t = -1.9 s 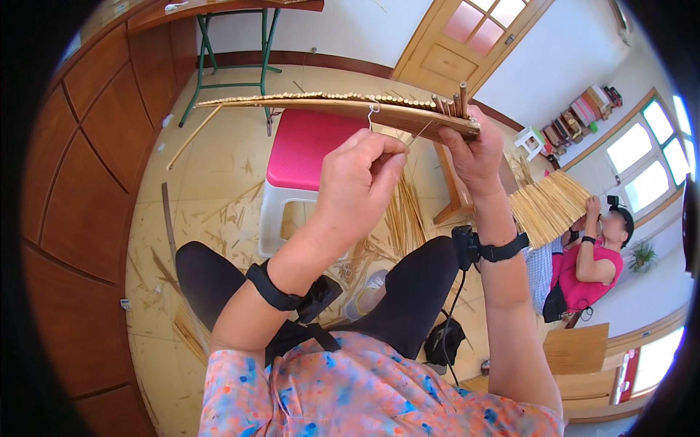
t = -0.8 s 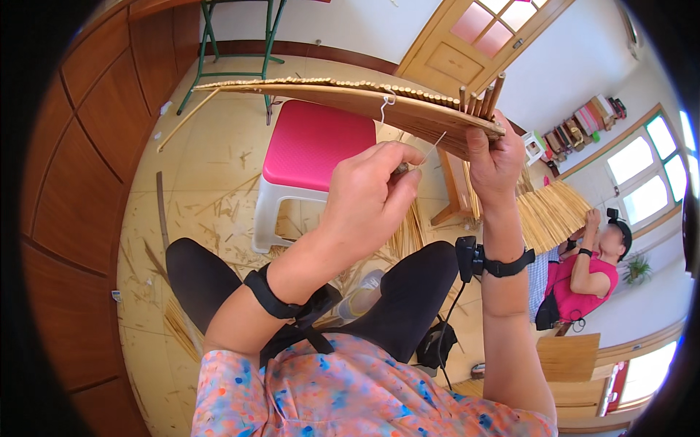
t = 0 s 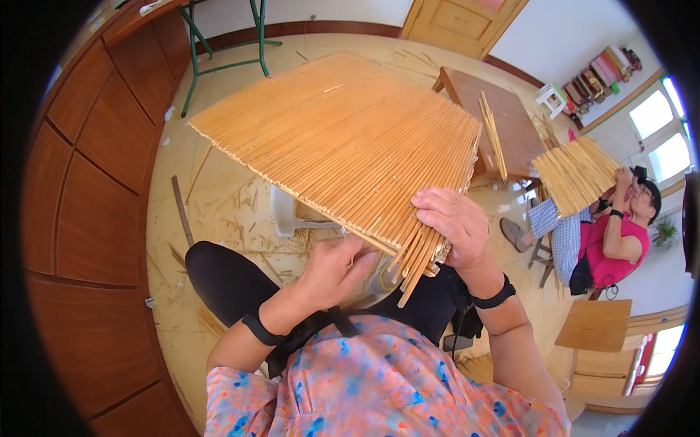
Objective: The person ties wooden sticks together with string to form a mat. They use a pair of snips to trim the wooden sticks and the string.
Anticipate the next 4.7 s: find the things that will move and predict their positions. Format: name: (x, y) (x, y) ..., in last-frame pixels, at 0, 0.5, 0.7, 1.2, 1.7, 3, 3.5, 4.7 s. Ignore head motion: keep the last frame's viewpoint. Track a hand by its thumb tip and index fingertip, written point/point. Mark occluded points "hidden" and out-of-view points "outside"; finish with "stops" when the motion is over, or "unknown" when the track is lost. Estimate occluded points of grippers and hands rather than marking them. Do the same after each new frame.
woven stick mat: (352, 142) (344, 141) (339, 142) (321, 103) (327, 91) (351, 179) (354, 181) (358, 183)
metal sewing needle: (375, 226) (370, 233) (376, 218) (425, 169) (416, 175) (364, 261) (370, 260) hidden
left hand: (372, 254)/(372, 247) (372, 259)/(377, 249) (375, 249)/(379, 239) (405, 201)/(416, 171) (364, 209)/(386, 182) (331, 264)/(350, 256) (343, 264)/(359, 257) (350, 263)/(362, 256)
right hand: (419, 223)/(423, 209) (412, 235)/(416, 216) (415, 222)/(424, 204) (449, 145)/(457, 122) (451, 128)/(458, 105) (378, 276)/(366, 281) (370, 274)/(358, 269) (367, 276)/(359, 270)

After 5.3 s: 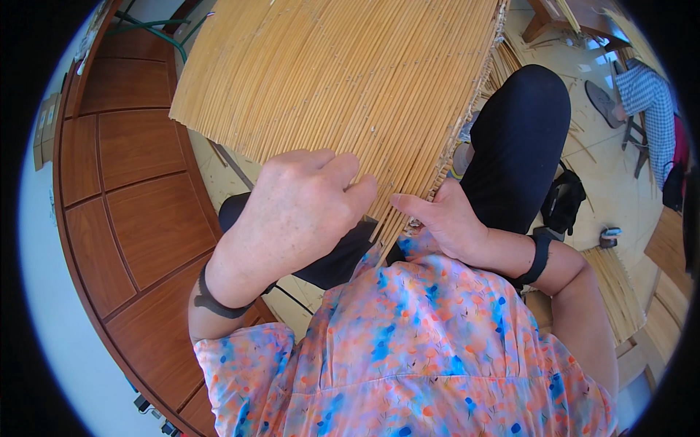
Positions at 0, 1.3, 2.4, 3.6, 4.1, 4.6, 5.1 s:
woven stick mat: (348, 74) (347, 74) (342, 75) (344, 73) (341, 77) (335, 65) (332, 65)
white string: hidden hidden hidden hidden hidden (359, 170) (381, 165)
left hand: (349, 199)/(365, 183) (351, 201)/(359, 189) (374, 205)/(368, 203) (374, 175)/(366, 172) (391, 185)/(383, 182) (370, 222)/(371, 212) (414, 176)/(413, 152)
right hand: (395, 197)/(387, 191) (394, 200)/(391, 202) (396, 197)/(395, 203) (395, 194)/(393, 199) (395, 196)/(397, 202) (393, 190)/(386, 185) (411, 183)/(408, 182)

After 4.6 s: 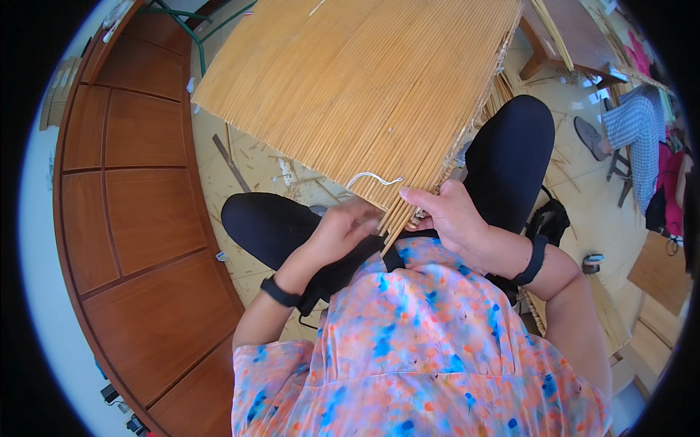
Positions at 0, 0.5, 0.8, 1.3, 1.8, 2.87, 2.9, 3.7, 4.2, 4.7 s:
metal sewing needle: hidden hidden hidden hidden (323, 207) (303, 187) (302, 187) (283, 224) (276, 237) (291, 219)
white string: (370, 176) (391, 174) (393, 179) (392, 182) (357, 197) (347, 215) (344, 217) (363, 214) (334, 226) (328, 230)
left hand: (374, 226)/(376, 217) (418, 187)/(418, 166) (424, 198)/(428, 175) (400, 199)/(404, 183) (309, 213)/(312, 207) (310, 195)/(319, 192) (310, 195)/(320, 192) (331, 232)/(328, 229) (280, 249)/(279, 248) (305, 210)/(318, 211)
right hand: (403, 191)/(395, 189) (419, 188)/(414, 188) (422, 189)/(417, 192) (422, 181)/(416, 181) (423, 182)/(417, 181) (429, 180)/(421, 178) (429, 180)/(421, 178) (420, 182)/(414, 180) (420, 184)/(414, 180) (464, 185)/(469, 211)

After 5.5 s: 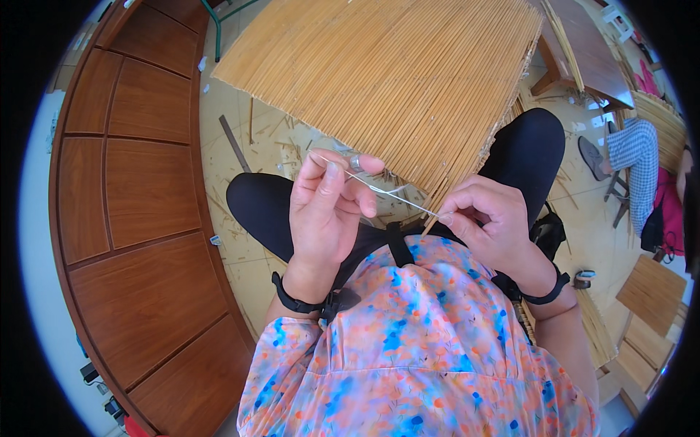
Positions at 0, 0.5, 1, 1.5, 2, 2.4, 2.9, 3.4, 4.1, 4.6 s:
metal sewing needle: (331, 163) (292, 167) (419, 171) (429, 170) stops
white string: (394, 196) (366, 209) hidden hidden hidden hidden hidden hidden hidden hidden
left hand: (329, 166)/(343, 162) (303, 173)/(313, 170) (395, 180)/(404, 173) (409, 191)/(421, 172) (411, 193)/(420, 174) (409, 204)/(414, 183) (406, 192)/(420, 173) (406, 193)/(420, 175) stops
right hand: (442, 215)/(446, 210) (474, 189)/(472, 193) (444, 173)/(430, 173) (436, 176)/(425, 172) stops

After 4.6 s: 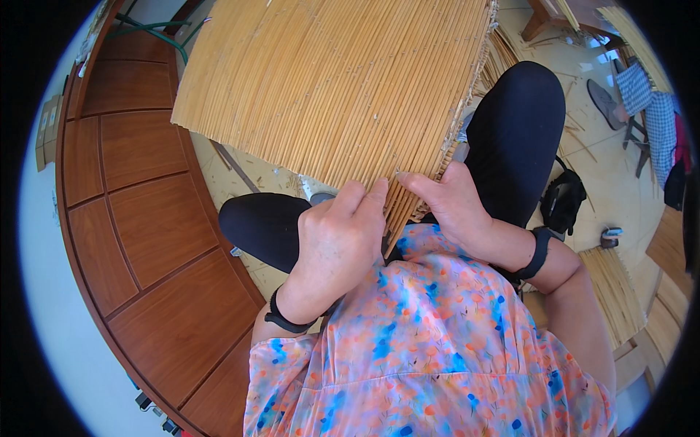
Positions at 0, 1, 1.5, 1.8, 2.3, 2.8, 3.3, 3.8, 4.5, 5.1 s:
metal sewing needle: (390, 177) (392, 177) hidden hidden hidden hidden hidden hidden (385, 190) (323, 194)

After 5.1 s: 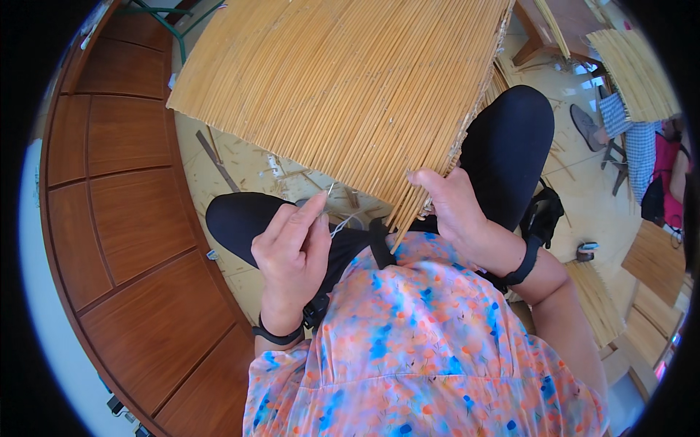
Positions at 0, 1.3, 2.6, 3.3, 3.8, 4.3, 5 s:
woven stick mat: (350, 79) (335, 78) outside outside outside outside outside
metal sewing needle: (330, 190) (227, 243) hidden hidden hidden hidden hidden
white string: (340, 226) (301, 231) hidden outside hidden hidden hidden
left hand: (317, 217)/(320, 197) (234, 248)/(237, 244) outside unknown
right hand: (412, 173)/(403, 167) (440, 164)/(423, 154) unknown

